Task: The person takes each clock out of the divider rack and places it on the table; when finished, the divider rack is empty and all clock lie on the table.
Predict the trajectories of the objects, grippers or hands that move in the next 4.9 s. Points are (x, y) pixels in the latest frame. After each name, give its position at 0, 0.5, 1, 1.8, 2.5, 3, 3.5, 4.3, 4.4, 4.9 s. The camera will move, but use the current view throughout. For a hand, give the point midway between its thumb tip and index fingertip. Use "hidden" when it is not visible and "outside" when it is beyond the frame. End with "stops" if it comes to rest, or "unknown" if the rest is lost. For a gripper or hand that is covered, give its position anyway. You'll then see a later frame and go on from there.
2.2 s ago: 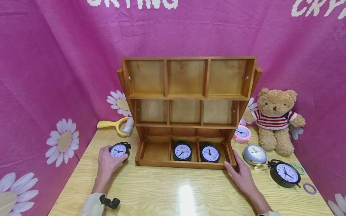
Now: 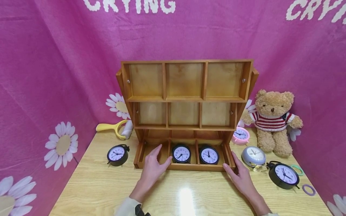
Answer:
black alarm clock: (181, 154) (181, 154) (182, 154) (184, 153) (183, 148) (174, 146) (150, 151) (113, 154) (109, 155) (92, 156)
left hand: (169, 149) (181, 150) (186, 153) (187, 154) (186, 148) (177, 145) (155, 150) (119, 152) (115, 152) (98, 153)

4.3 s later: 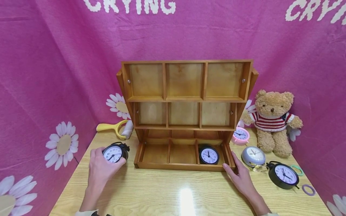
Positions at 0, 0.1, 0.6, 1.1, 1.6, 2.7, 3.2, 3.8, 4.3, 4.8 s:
black alarm clock: (114, 154) (109, 155) (93, 156) (91, 159) (93, 160) (95, 157) stops
left hand: (120, 152) (115, 152) (98, 153) (96, 156) (99, 156) (104, 143) (144, 146) (194, 151) (211, 152) (213, 155)

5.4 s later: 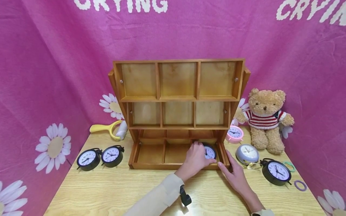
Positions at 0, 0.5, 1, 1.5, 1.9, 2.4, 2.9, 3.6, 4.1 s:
black alarm clock: (208, 153) (208, 152) (207, 148) (200, 148) (181, 151) (154, 156) (120, 170) (106, 182) (106, 184)
left hand: (210, 153) (210, 153) (208, 147) (201, 149) (184, 151) (158, 156) (125, 168) (111, 179) (112, 181)

